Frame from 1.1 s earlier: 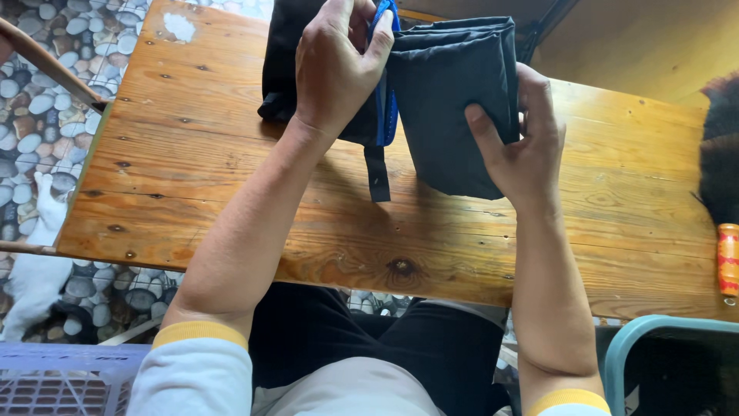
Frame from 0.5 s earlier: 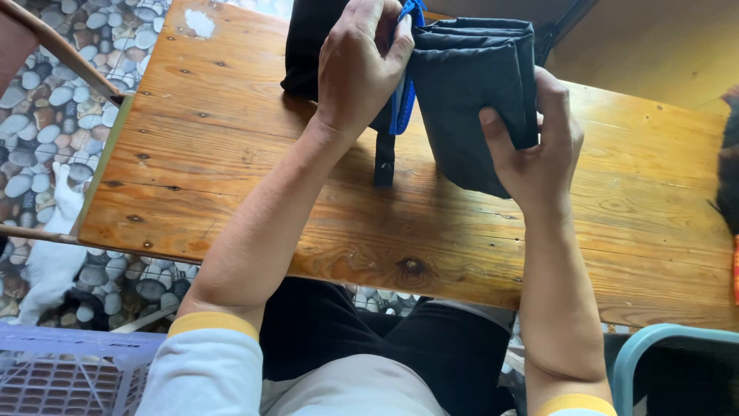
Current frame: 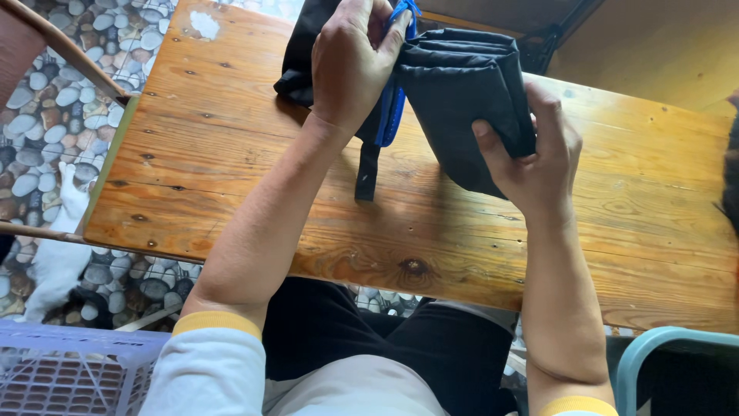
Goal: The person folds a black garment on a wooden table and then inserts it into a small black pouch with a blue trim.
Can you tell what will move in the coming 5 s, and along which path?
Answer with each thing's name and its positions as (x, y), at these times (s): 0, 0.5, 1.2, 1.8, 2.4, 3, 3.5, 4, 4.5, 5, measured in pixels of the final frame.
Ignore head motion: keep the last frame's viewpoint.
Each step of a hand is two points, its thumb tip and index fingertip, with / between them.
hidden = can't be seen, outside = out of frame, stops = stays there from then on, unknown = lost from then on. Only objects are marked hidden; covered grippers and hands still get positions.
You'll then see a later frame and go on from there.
folded black garment: (464, 109) (459, 115) (466, 109) (467, 111) (479, 111) (490, 126) (475, 134) (464, 143) (451, 137) (447, 112)
black pouch with blue trim: (323, 58) (314, 58) (335, 32) (383, 8) (439, 4) (457, 19) (505, 32) (496, 41) (464, 31) (442, 12)
left hand: (404, 16)/(386, 28) (394, 9)/outside (428, 28)/(414, 0) (454, 33)/(449, 35) (474, 61)/(474, 47) (475, 87)/(499, 67) (460, 49)/outside (460, 92)/(451, 29) (450, 73)/(435, 43) (430, 55)/(417, 13)
right hand: (479, 125)/(516, 86) (479, 132)/(516, 97) (476, 119)/(513, 85) (467, 119)/(495, 85) (468, 115)/(493, 78) (479, 109)/(525, 64) (498, 104)/(552, 74) (508, 110)/(568, 58) (493, 104)/(526, 63) (468, 115)/(481, 84)

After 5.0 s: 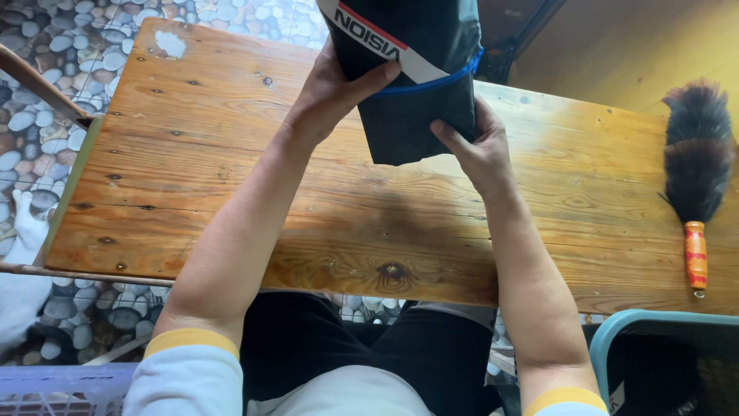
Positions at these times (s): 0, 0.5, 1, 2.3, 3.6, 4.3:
folded black garment: (416, 120) (418, 136) (415, 136) hidden hidden hidden
black pouch with blue trim: (404, 29) (428, 47) (410, 43) (419, 51) (434, 83) (489, 172)
left hand: (395, 68)/(381, 30) (396, 68)/(383, 17) (404, 58)/(391, 36) (423, 76)/(400, 46) (397, 84)/(395, 64) (472, 205)/(483, 145)
right hand: (435, 123)/(445, 93) (450, 117)/(462, 88) (453, 111)/(457, 86) (464, 98)/(479, 84) (491, 94)/(507, 90) (500, 188)/(499, 164)

